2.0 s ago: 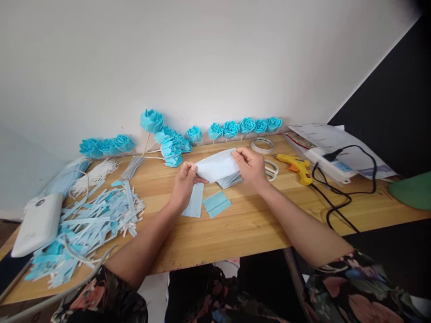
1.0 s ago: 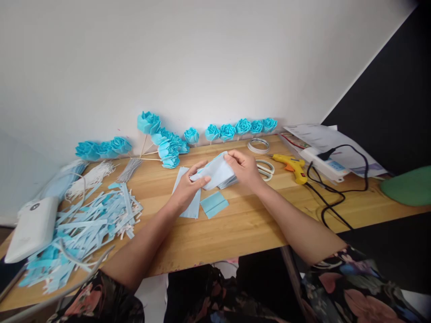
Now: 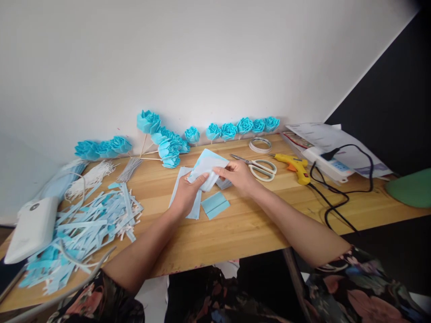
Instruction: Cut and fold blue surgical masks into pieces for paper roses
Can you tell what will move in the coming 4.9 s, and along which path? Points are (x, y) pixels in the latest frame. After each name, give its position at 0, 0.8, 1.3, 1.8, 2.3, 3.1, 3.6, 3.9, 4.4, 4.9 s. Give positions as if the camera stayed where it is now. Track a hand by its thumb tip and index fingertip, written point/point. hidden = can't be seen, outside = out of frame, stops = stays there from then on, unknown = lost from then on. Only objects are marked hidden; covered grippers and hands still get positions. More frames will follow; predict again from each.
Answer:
light blue mask sheet: (207, 169) (214, 173) (217, 171) (212, 168) (212, 167) (215, 167) (215, 170) (212, 173) (217, 157) (212, 158)
left hand: (209, 173)/(206, 177) (212, 174)/(211, 181) (207, 171)/(207, 181) (201, 167)/(201, 170) (198, 168)/(198, 163) (202, 171)/(203, 169) (203, 175)/(204, 164) (213, 172)/(215, 167) (215, 150)/(213, 156) (207, 148)/(209, 155)
right hand: (213, 168)/(220, 177) (222, 159)/(225, 168) (227, 155)/(228, 165) (224, 159)/(224, 164) (229, 160)/(228, 159) (225, 158)/(222, 149) (225, 159)/(225, 160) (219, 166)/(219, 169) (214, 172)/(212, 168) (212, 174)/(219, 179)

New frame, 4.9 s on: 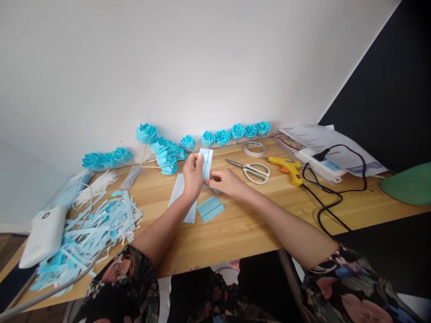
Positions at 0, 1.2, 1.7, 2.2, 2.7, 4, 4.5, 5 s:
light blue mask sheet: (205, 164) (205, 170) (198, 161) (191, 151) (183, 141) hidden hidden hidden
white-handled scissors: (249, 170) (249, 170) (243, 173) (209, 176) (207, 173) (206, 185) (206, 180) (207, 181)
left hand: (200, 155)/(202, 161) (208, 162)/(205, 170) unknown
right hand: (206, 179)/(213, 184) (278, 153)/(274, 156) (252, 173)/(251, 166) (237, 175)/(222, 165) (235, 168)/(211, 178) (215, 181)/(204, 189) (214, 177)/(204, 184) (215, 176)/(206, 184)

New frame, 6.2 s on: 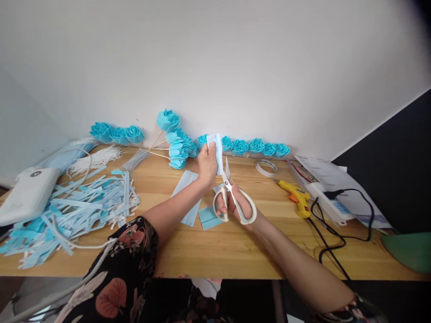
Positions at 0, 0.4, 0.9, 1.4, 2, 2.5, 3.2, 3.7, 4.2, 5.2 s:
white-handled scissors: (230, 189) (231, 186) (230, 188) (230, 187) (231, 183) (228, 177) stops
right hand: (232, 184)/(221, 188) (234, 180)/(222, 183) (233, 182)/(221, 173) (237, 182)/(220, 177) (237, 174)/(218, 179) (232, 168)/(218, 164) (232, 173)/(220, 166) (234, 174)/(219, 167) (234, 174)/(217, 173) (236, 173)/(219, 174)

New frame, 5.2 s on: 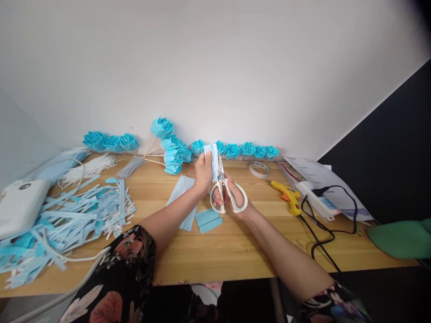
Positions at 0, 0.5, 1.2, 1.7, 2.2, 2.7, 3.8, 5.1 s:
light blue mask sheet: (213, 160) (215, 162) (215, 163) (215, 163) (216, 164) (213, 161) (220, 165) (221, 168)
left hand: (210, 150)/(213, 158) (213, 153)/(215, 161) (214, 154)/(217, 160) (215, 152)/(216, 158) (216, 151)/(217, 160) (211, 149)/(211, 157) (218, 157)/(217, 166) (225, 157)/(224, 167)
right hand: (229, 176)/(213, 178) (229, 174)/(215, 169) (230, 173)/(216, 169) (226, 173)/(218, 167) (221, 177)/(224, 165) (227, 177)/(215, 168) (231, 173)/(218, 168) (235, 170)/(222, 173)

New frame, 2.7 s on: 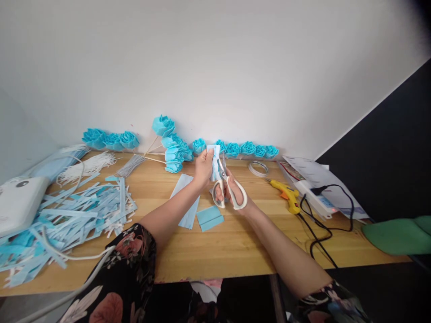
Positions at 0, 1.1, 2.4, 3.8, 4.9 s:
light blue mask sheet: (214, 160) (221, 164) (223, 166) (221, 168) (226, 174)
white-handled scissors: (226, 180) (230, 179) (233, 178) (251, 171) (267, 198)
left hand: (213, 148)/(213, 156) (220, 155)/(219, 165) (227, 156)/(225, 165) (224, 156)/(222, 165) (218, 156)/(229, 168)
right hand: (229, 175)/(217, 166) (234, 172)/(220, 166) (237, 169)/(224, 172) (244, 172)/(250, 161) (234, 169)/(235, 173)

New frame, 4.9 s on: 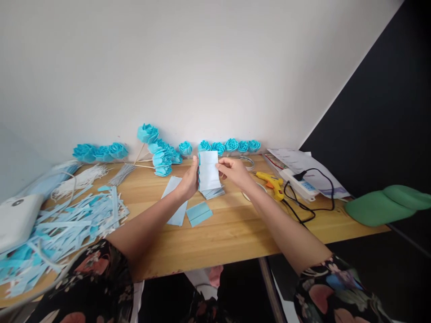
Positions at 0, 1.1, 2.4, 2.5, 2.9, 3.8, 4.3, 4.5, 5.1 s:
light blue mask sheet: (209, 170) (202, 184) (216, 160) (212, 164) (207, 175) (197, 177) (202, 185) (202, 184) (204, 181)
left hand: (198, 155)/(212, 165) (195, 178)/(195, 180) (195, 167)/(203, 178) (194, 167)/(202, 170) (200, 174)/(198, 180) (186, 163)/(195, 173) (200, 181)/(198, 161) (202, 180)/(198, 161) (203, 180)/(200, 184)
right hand: (215, 165)/(218, 169) (211, 177)/(206, 178) (220, 163)/(217, 167) (216, 166)/(213, 172) (212, 171)/(210, 177) (209, 180)/(197, 177) (204, 182)/(201, 165) (204, 182)/(200, 168) (204, 178)/(201, 172)

